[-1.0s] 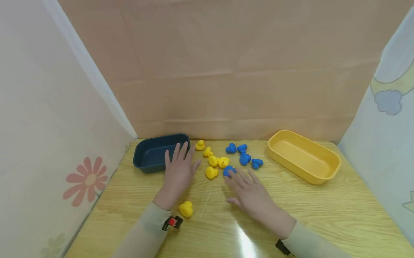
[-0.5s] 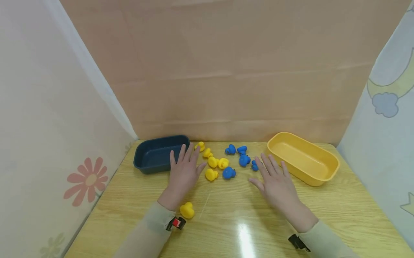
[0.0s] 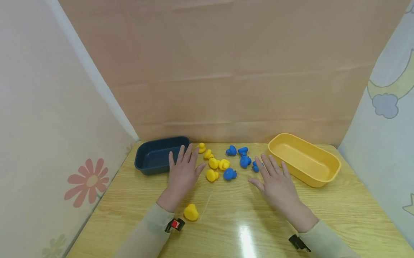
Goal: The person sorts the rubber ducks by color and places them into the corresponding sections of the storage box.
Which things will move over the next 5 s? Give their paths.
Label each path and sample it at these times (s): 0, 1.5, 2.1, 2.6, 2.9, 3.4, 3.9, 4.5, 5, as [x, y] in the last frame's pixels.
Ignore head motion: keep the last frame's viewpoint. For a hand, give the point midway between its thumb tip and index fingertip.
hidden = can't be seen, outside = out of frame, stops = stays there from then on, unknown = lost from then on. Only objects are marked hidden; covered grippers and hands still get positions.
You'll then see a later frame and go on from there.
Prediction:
yellow rubber duck: [191, 212] [191, 212] [191, 212] [191, 212] [191, 212] [191, 212] [191, 212] [193, 211] [198, 178]

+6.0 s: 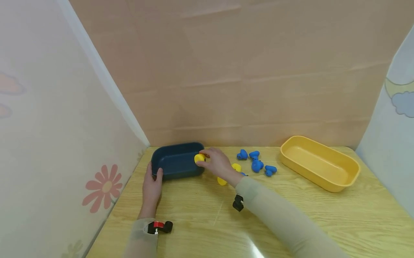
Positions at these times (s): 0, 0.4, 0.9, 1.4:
yellow rubber duck: [199, 159] [199, 160] [194, 152] [194, 152]
right hand: [200, 159] [200, 156] [210, 150] unknown

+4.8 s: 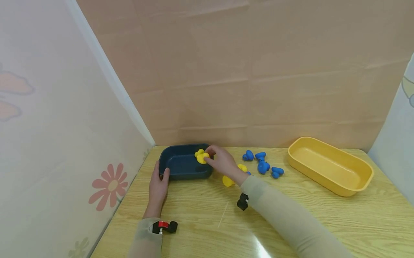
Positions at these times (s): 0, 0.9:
yellow rubber duck: [202, 158] [198, 169]

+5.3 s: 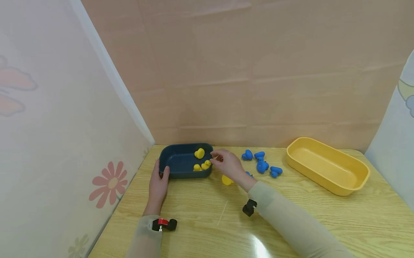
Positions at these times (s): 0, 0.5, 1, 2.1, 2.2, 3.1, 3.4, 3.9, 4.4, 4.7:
yellow rubber duck: [227, 180] [227, 180] [227, 180] [227, 179] [227, 179] [225, 170] [219, 163] [210, 159] [205, 161] [205, 161]
right hand: [213, 159] [222, 161] [229, 170] [230, 180] [230, 180] [228, 171] [221, 164] [213, 159] [210, 159] [218, 158]

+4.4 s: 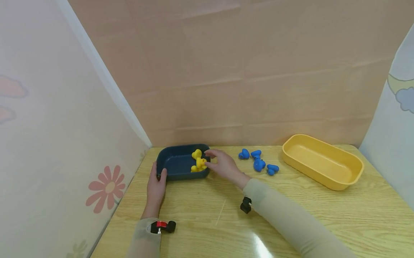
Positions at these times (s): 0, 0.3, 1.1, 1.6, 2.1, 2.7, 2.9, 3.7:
right hand: [207, 159] [215, 158] [228, 164] [231, 167] stops

